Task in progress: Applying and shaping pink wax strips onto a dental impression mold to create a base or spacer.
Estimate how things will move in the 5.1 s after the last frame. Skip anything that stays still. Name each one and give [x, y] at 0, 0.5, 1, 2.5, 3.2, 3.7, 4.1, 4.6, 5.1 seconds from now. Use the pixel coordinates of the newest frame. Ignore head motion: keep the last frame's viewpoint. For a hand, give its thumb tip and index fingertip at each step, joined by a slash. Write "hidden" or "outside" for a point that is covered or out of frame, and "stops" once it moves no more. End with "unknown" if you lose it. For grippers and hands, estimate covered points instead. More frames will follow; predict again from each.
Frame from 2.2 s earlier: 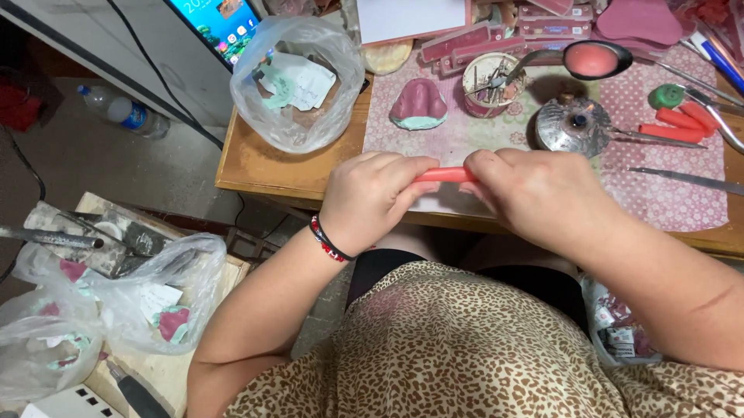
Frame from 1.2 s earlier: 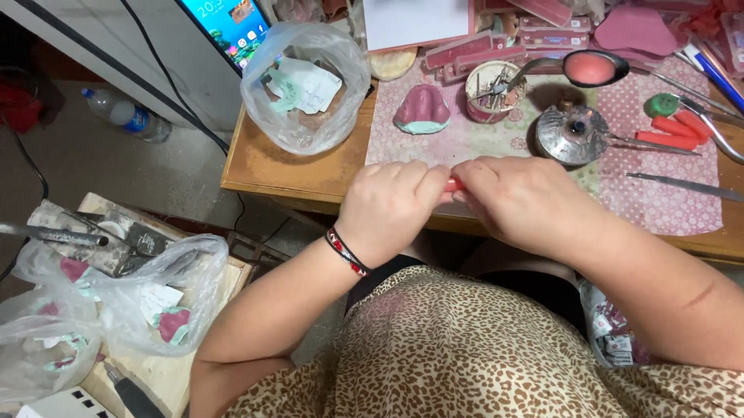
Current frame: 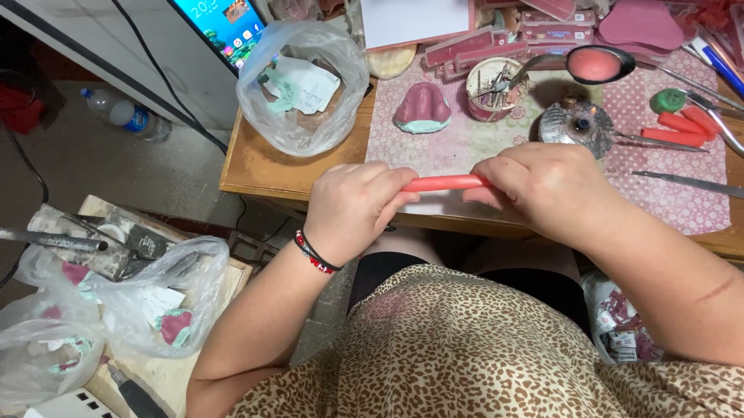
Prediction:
long pink wax strip: [446, 182] [449, 176] [447, 186] [498, 166] [453, 151] [433, 143] [430, 134] [432, 140] [429, 147]
mauve and green dental mold: [421, 108] [421, 108] [421, 108] [421, 108] [439, 181] stops
left hand: [415, 193]/[415, 179] [417, 192]/[410, 173] [439, 196]/[441, 176] [446, 147]/[426, 42] [442, 186]/[426, 112] [431, 149]/[408, 147] [427, 145]/[416, 129] [411, 137]/[435, 163] [396, 153]/[396, 116]
right hand: [470, 187]/[485, 175] [477, 190]/[484, 154] [455, 195]/[487, 186] [521, 190]/[524, 170] [480, 156]/[477, 126] [456, 149]/[451, 130] [448, 153]/[444, 118] [448, 150]/[446, 130] [452, 169]/[452, 150]

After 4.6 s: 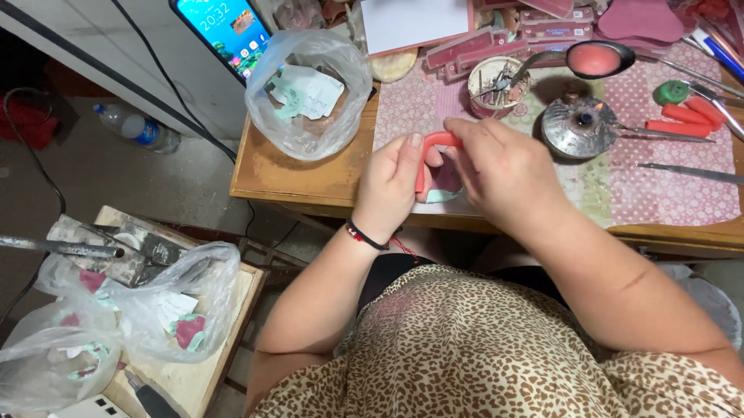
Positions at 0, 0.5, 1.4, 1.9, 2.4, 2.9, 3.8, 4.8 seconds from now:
long pink wax strip: [436, 138] [433, 146] [436, 149] [439, 150] [436, 151] [438, 148] [441, 150] [450, 153]
left hand: [415, 137]/[439, 161] [401, 153]/[399, 116] [422, 195]/[426, 137] [429, 194]/[429, 142] [431, 195]/[431, 139] [436, 197]/[430, 138] [436, 198]/[431, 140] [441, 196]/[445, 137]
right hand: [452, 148]/[450, 128] [457, 167]/[456, 148] [454, 163]/[453, 148] [447, 166]/[454, 148] [449, 159]/[454, 151] [447, 154]/[461, 150] [451, 159]/[463, 151] [462, 174]/[475, 153]

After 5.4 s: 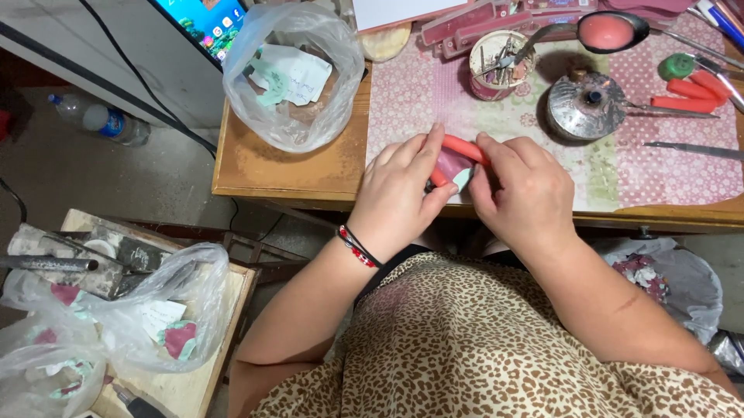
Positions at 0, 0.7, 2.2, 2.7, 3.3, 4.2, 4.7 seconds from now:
long pink wax strip: [455, 144] [456, 142] [521, 168] [491, 153] [488, 154] [490, 153] [484, 154]
mauve and green dental mold: [453, 170] [455, 165] [414, 130] stops
metal scalpel: [700, 150] [700, 150] [700, 150] [693, 177] [588, 187] [542, 168] [546, 173]
left hand: [452, 189]/[442, 126] [461, 188]/[438, 129] [524, 184]/[516, 170] [496, 161]/[480, 158] [496, 159]/[479, 165] [497, 162]/[483, 163] [492, 165]/[478, 164]
right hand: [484, 164]/[482, 141] [482, 151]/[485, 140] [742, 167]/[724, 133] [712, 181]/[720, 165] [593, 195]/[597, 176] [550, 194]/[529, 173] [548, 192]/[527, 161]

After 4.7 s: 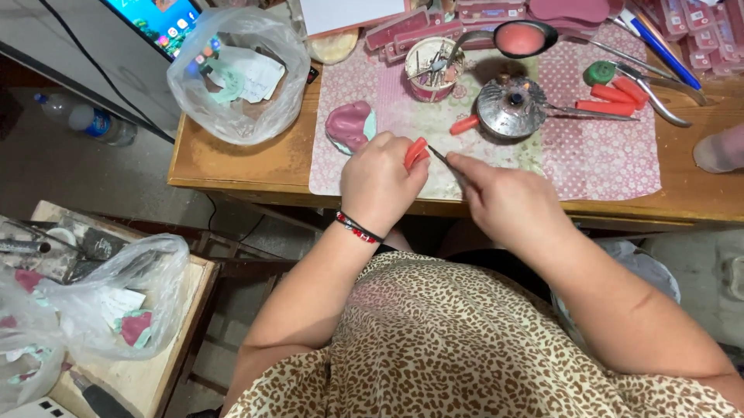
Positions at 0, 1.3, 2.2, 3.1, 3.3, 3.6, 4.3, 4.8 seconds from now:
long pink wax strip: [415, 151] [494, 201] [473, 169] [470, 186] [479, 189] [504, 131] [488, 132] [518, 99]
metal scalpel: [449, 165] [646, 133] stops
left hand: [422, 162]/[410, 161] [520, 199]/[518, 188] [501, 189]/[499, 168] [499, 151]/[502, 133] [501, 162]/[513, 137] [502, 199]/[490, 114] [469, 158]/[472, 131] [484, 176]/[462, 100]
right hand: [471, 187]/[454, 159] [607, 116]/[600, 108] [498, 183]/[496, 167] [489, 161]/[499, 145] [495, 161]/[508, 139] [516, 150]/[534, 134] [499, 167]/[502, 167] [519, 137]/[535, 133]

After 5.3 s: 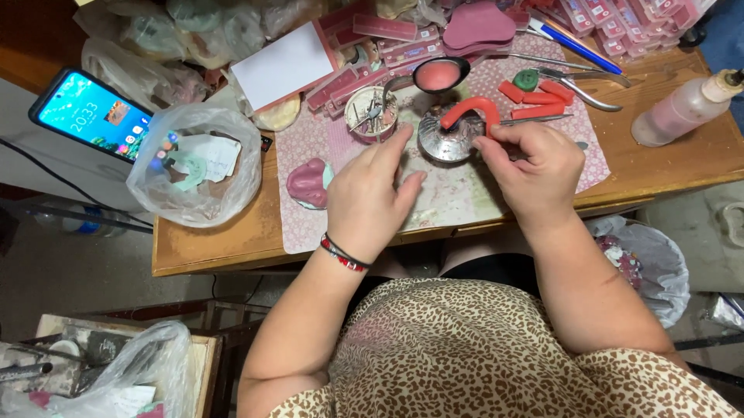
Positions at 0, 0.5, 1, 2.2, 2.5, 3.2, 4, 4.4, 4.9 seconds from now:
long pink wax strip: [475, 104] [446, 113] [429, 106] [474, 99] [393, 150] [342, 171] stops
mauve and green dental mold: [309, 185] [309, 185] [309, 185] [308, 182] [345, 200] stops
left hand: [419, 178]/[408, 128] [428, 153]/[438, 140] [419, 142]/[428, 132] [333, 204]/[272, 165] [346, 233]/[318, 151] [358, 210]/[328, 170] [360, 205]/[326, 171] [362, 216]/[308, 173] [345, 204]/[323, 179]
right hand: [481, 136]/[494, 132] [466, 133]/[473, 127] [474, 127]/[481, 125] [486, 126]/[497, 127] [419, 178]/[431, 174] [361, 190]/[358, 182] [373, 195]/[361, 185] [365, 198]/[360, 184] [362, 193]/[360, 190]

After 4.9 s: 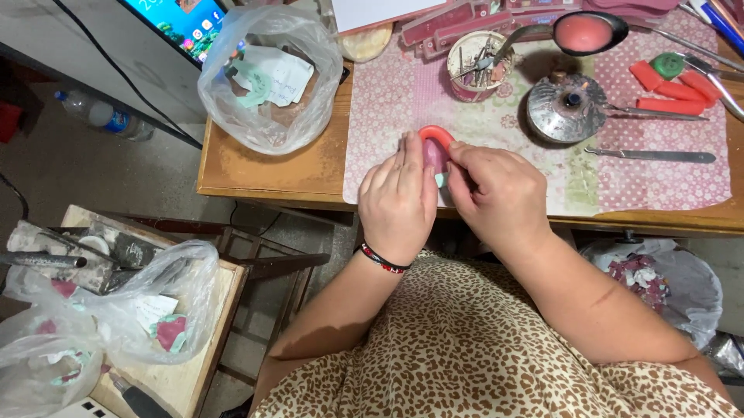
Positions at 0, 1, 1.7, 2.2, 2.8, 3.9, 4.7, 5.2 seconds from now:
long pink wax strip: [434, 132] [439, 136] [448, 143] [440, 138] [438, 138] [408, 176] [406, 175] [397, 164]
mauve and green dental mold: [435, 159] [432, 160] [428, 162] [428, 168] [429, 168] [420, 154] [415, 154] [416, 166]
left hand: [429, 168]/[414, 134] [438, 180]/[434, 118] [435, 181]/[444, 121] [440, 184]/[451, 130] [441, 182]/[451, 130] [428, 190]/[422, 163] [421, 183]/[415, 169] [420, 203]/[387, 107]
right hand: [452, 161]/[452, 156] [452, 160]/[452, 155] [447, 138]/[466, 161] [447, 148]/[467, 166] [448, 158]/[468, 167] [434, 186]/[429, 169] [422, 188]/[421, 171] [438, 194]/[431, 142]

